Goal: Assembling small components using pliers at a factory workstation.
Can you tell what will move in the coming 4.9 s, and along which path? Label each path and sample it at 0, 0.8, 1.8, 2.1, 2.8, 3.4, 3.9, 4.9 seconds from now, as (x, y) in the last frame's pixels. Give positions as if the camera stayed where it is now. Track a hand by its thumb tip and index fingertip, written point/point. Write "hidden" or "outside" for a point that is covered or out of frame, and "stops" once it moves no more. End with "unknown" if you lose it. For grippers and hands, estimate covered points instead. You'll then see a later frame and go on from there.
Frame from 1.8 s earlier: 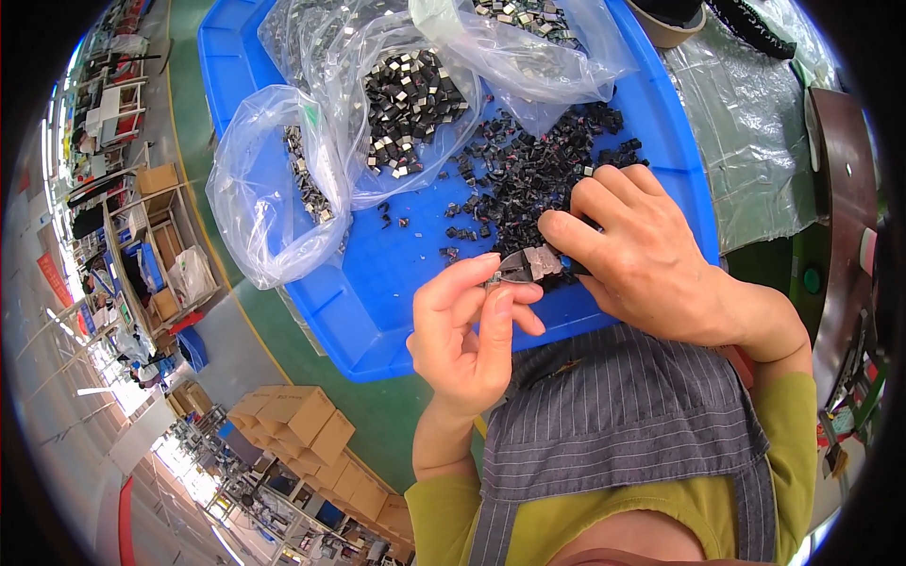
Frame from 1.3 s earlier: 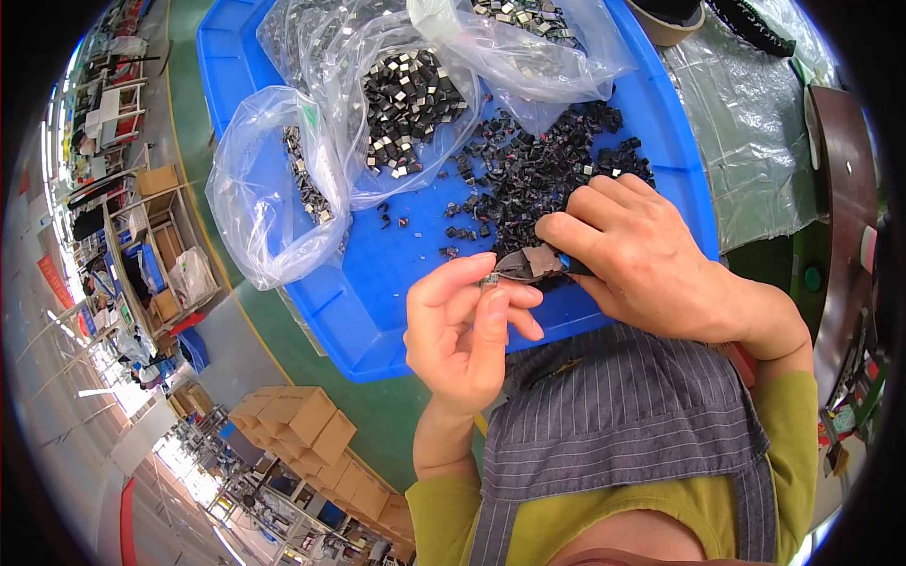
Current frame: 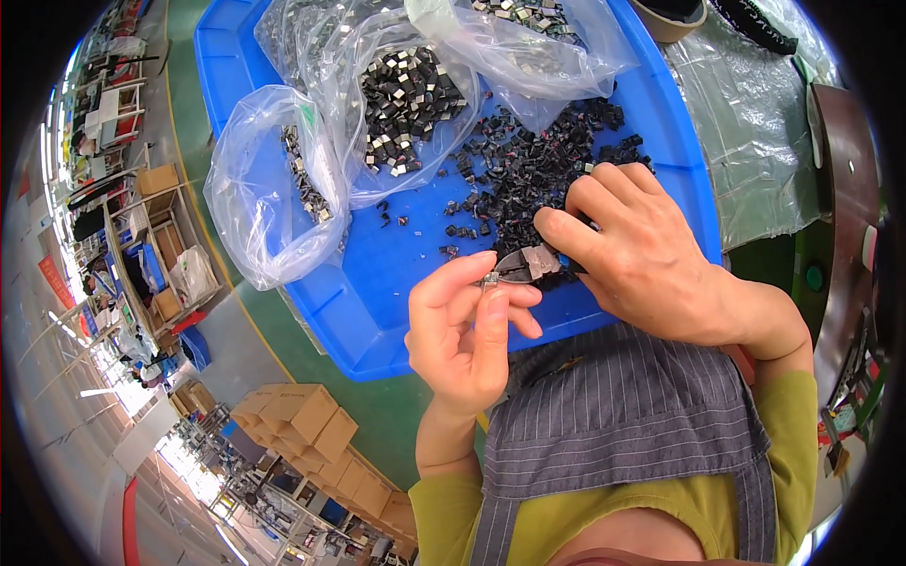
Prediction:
blue-handled cutting pliers: (555, 260) (551, 287) (558, 278) (559, 252) (599, 282) (600, 303) (596, 293) (611, 242)
small black and silver component: hidden (503, 298) (501, 288) (489, 287) (504, 282) hidden hidden hidden
right hand: (579, 249)/(568, 232) (558, 311)/(550, 283) (552, 297)/(549, 272) (559, 275)/(560, 247) (604, 282)/(585, 243) (608, 296)/(590, 260) (608, 289)/(594, 257) (595, 263)/(600, 229)

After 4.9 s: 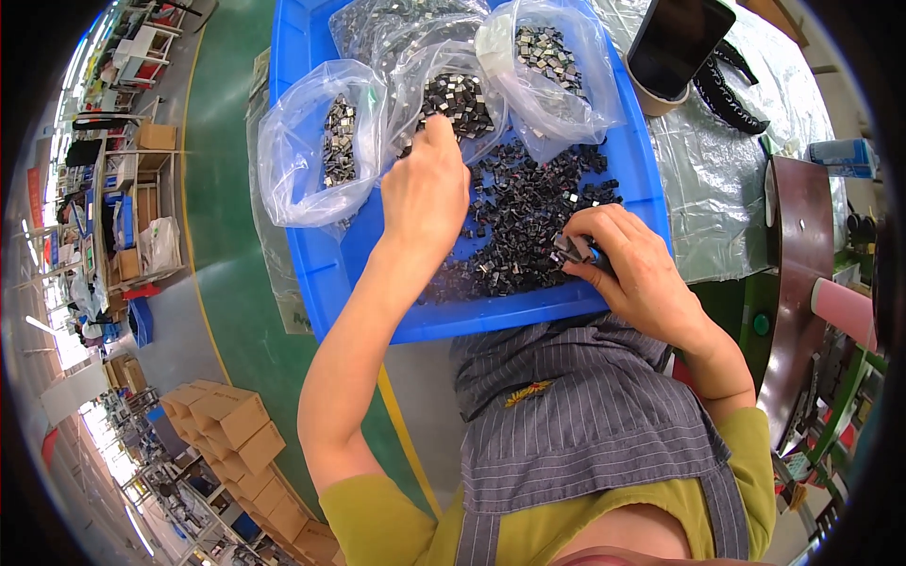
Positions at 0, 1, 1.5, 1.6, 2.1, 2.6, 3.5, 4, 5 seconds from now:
blue-handled cutting pliers: (586, 250) (557, 240) (564, 241) (563, 242) (561, 262) (544, 268) (536, 266) stops
small black and silver component: hidden (524, 233) (526, 230) (525, 230) (519, 250) (510, 258) (501, 249) (502, 249) (532, 256)
left hand: (449, 159)/(440, 146) (513, 242)/(510, 198) (519, 242)/(516, 197) (515, 238)/(521, 197) (519, 261)/(526, 222) (508, 268)/(509, 225) (493, 255)/(479, 238) (501, 253)/(489, 239) (508, 267)/(518, 229)
right hand: (570, 268)/(579, 238) (538, 264)/(538, 222) (541, 260)/(553, 235) (543, 261)/(553, 238) (543, 277)/(550, 254) (534, 284)/(545, 263) (536, 290)/(538, 274) (536, 286)/(548, 270) (538, 278)/(548, 259)

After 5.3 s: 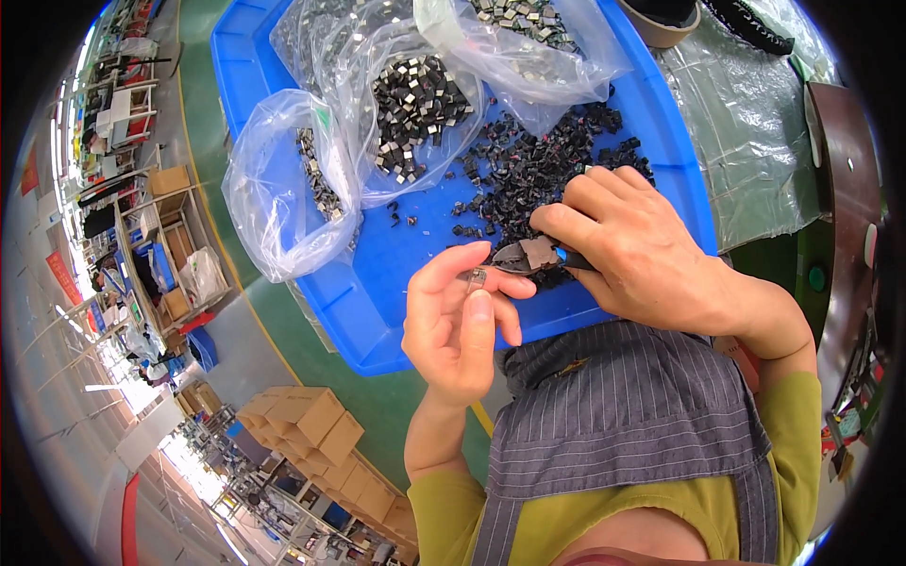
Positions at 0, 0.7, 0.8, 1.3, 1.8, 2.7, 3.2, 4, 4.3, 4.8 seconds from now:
blue-handled cutting pliers: (552, 253) (557, 259) (556, 259) (555, 265) (558, 277) (561, 267) (564, 261) (560, 273) (563, 277) (584, 302)
small black and silver component: (477, 277) (486, 280) (487, 280) (489, 279) (499, 291) (504, 272) (508, 269) (496, 273) (484, 276) (482, 273)
right hand: (571, 254)/(561, 233) (582, 255)/(567, 235) (586, 256)/(563, 232) (572, 261)/(563, 240) (566, 292)/(560, 269) (553, 288)/(561, 259) (552, 285)/(558, 252) (570, 285)/(560, 254) (572, 290)/(567, 258) (590, 304)/(580, 264)

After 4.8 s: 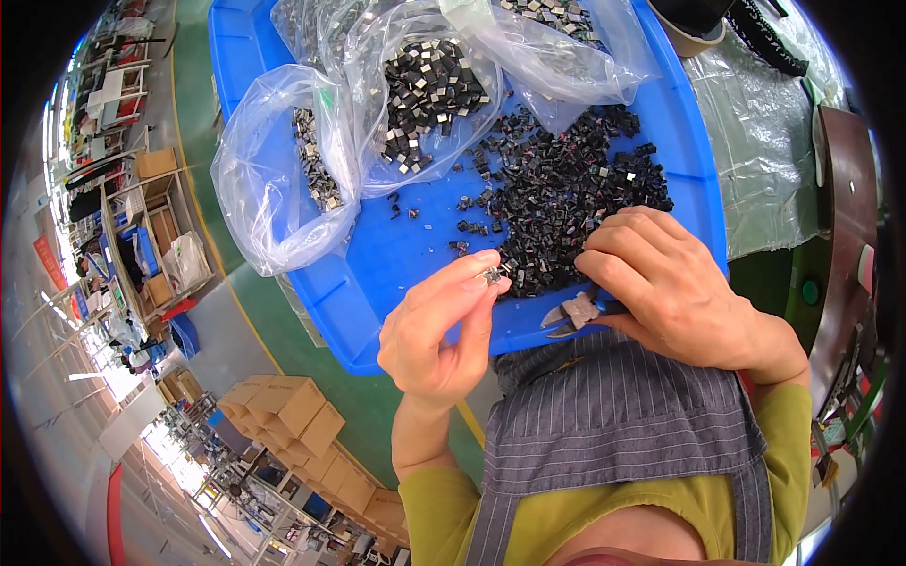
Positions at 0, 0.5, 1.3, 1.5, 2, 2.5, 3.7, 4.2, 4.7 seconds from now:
blue-handled cutting pliers: (593, 307) (601, 287) (596, 234) (594, 234) (607, 223) (608, 226) (613, 222) (578, 241) (555, 276)
small black and silver component: hidden hidden (532, 223) (545, 229) (556, 231) (562, 234) (563, 231) (534, 253) (511, 287)
left hand: (494, 282)/(470, 276) (302, 204)/(297, 187) (525, 238)/(508, 210) (529, 247)/(520, 209) (551, 242)/(536, 186) (557, 243)/(548, 187) (553, 244)/(557, 190) (534, 265)/(536, 220) (503, 292)/(484, 226)
right hand: (597, 309)/(593, 269) (607, 303)/(602, 260) (612, 249)/(596, 219) (588, 246)/(580, 214) (593, 245)/(571, 198) (594, 247)/(567, 197) (591, 246)/(596, 214) (558, 262)/(575, 237) (559, 302)/(567, 276)

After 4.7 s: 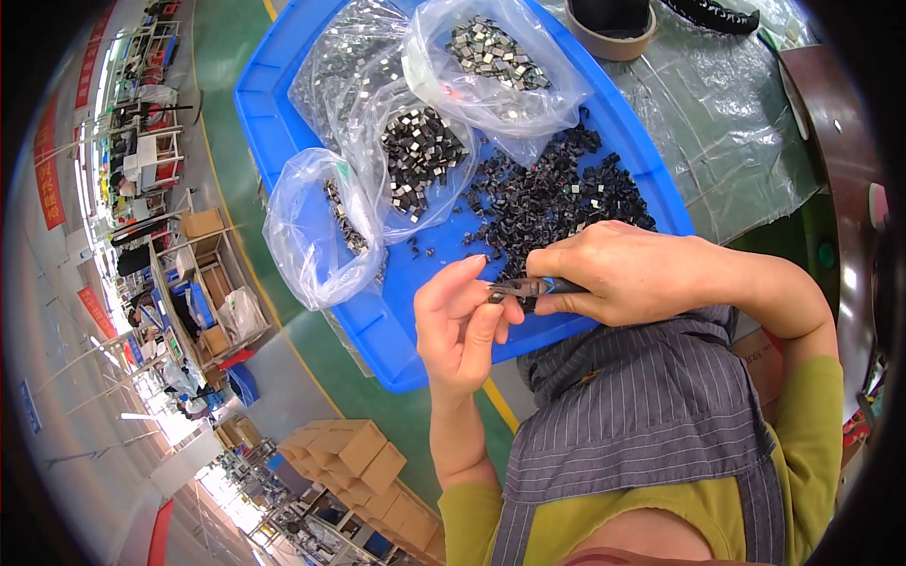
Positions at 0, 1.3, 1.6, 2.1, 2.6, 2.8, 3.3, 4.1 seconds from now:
blue-handled cutting pliers: (542, 286) (545, 268) (547, 276) (547, 265) (545, 263) (544, 264) (547, 267) (546, 273)
small black and silver component: (495, 297) (501, 280) (508, 290) (490, 287) (479, 283) (483, 286) stops
left hand: (491, 302)/(466, 252) (494, 287)/(481, 259) (477, 294)/(490, 241) (487, 297)/(475, 262) (468, 294)/(462, 257) (479, 293)/(468, 258) (493, 296)/(472, 261) (487, 294)/(474, 268)
right hand: (547, 307)/(556, 284) (546, 296)/(568, 271) (549, 295)/(567, 273) (558, 280)/(556, 257) (581, 251)/(541, 223) (580, 250)/(542, 224) (581, 251)/(550, 231) (572, 267)/(558, 251)

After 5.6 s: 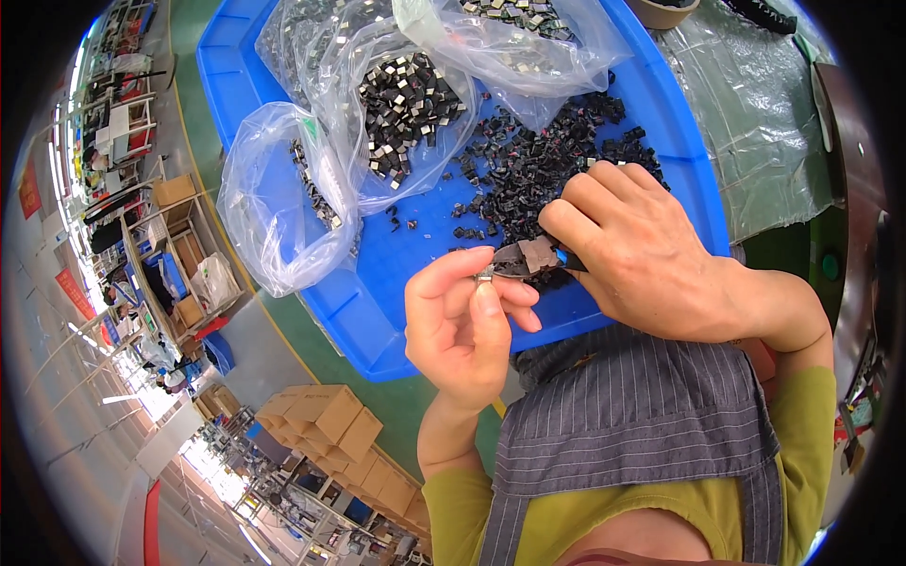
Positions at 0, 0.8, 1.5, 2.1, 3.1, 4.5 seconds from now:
blue-handled cutting pliers: (551, 255) (550, 258) (555, 267) (555, 272) (557, 260) (591, 247)
small black and silver component: (484, 275) (492, 278) (496, 281) (489, 282) (498, 268) (547, 272)
left hand: (482, 282)/(470, 244) (494, 285)/(477, 242) (489, 287)/(475, 228) (486, 285)/(471, 221) (501, 268)/(500, 257) (530, 273)/(528, 260)
right hand: (584, 252)/(569, 228) (582, 253)/(573, 234) (575, 271)/(570, 248) (567, 290)/(564, 263) (552, 286)/(568, 260) (569, 282)/(568, 257)

